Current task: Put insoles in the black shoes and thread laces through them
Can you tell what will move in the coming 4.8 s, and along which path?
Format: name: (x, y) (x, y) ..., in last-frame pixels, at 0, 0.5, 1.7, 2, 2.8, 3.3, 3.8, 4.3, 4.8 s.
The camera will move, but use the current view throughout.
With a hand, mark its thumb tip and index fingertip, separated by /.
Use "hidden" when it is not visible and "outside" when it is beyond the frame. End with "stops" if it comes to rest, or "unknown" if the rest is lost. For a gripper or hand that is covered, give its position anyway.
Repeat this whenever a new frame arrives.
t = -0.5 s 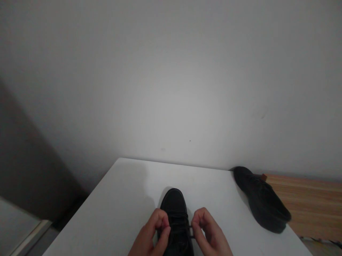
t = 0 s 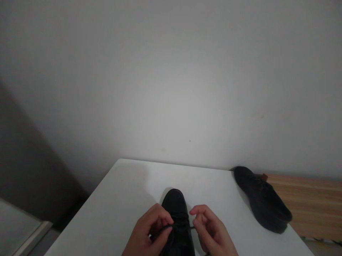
black leather shoe: (177, 227) (177, 227) (178, 227) (178, 227) (181, 213) (181, 207) (179, 208) stops
black shoelace: (181, 228) (180, 231) (183, 226) (183, 224) (187, 209) (189, 198) (190, 202) (194, 204) (180, 196)
right hand: (195, 217)/(189, 216) (202, 221)/(198, 231) (195, 229)/(188, 218) (195, 222)/(192, 227) (204, 210)/(201, 211) (205, 200)/(203, 200) (206, 207)/(207, 208) (221, 216)/(218, 207) (179, 205)/(173, 203)

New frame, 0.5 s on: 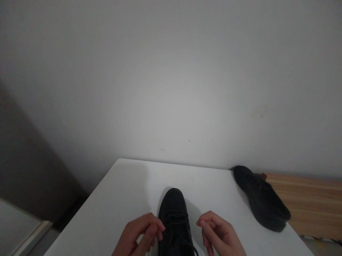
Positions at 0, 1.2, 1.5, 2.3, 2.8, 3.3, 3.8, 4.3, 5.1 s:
black leather shoe: (175, 226) (176, 227) (177, 227) (179, 213) (180, 207) (177, 208) stops
black shoelace: (178, 230) (181, 226) (182, 224) (186, 209) (188, 198) (188, 202) (193, 205) (178, 196) (185, 199)
right hand: (200, 221)/(197, 231) (193, 228)/(187, 218) (194, 222)/(190, 227) (202, 210)/(199, 211) (204, 199)/(201, 200) (205, 207)/(206, 208) (220, 216)/(216, 207) (178, 205)/(171, 204) (200, 209)/(197, 210)

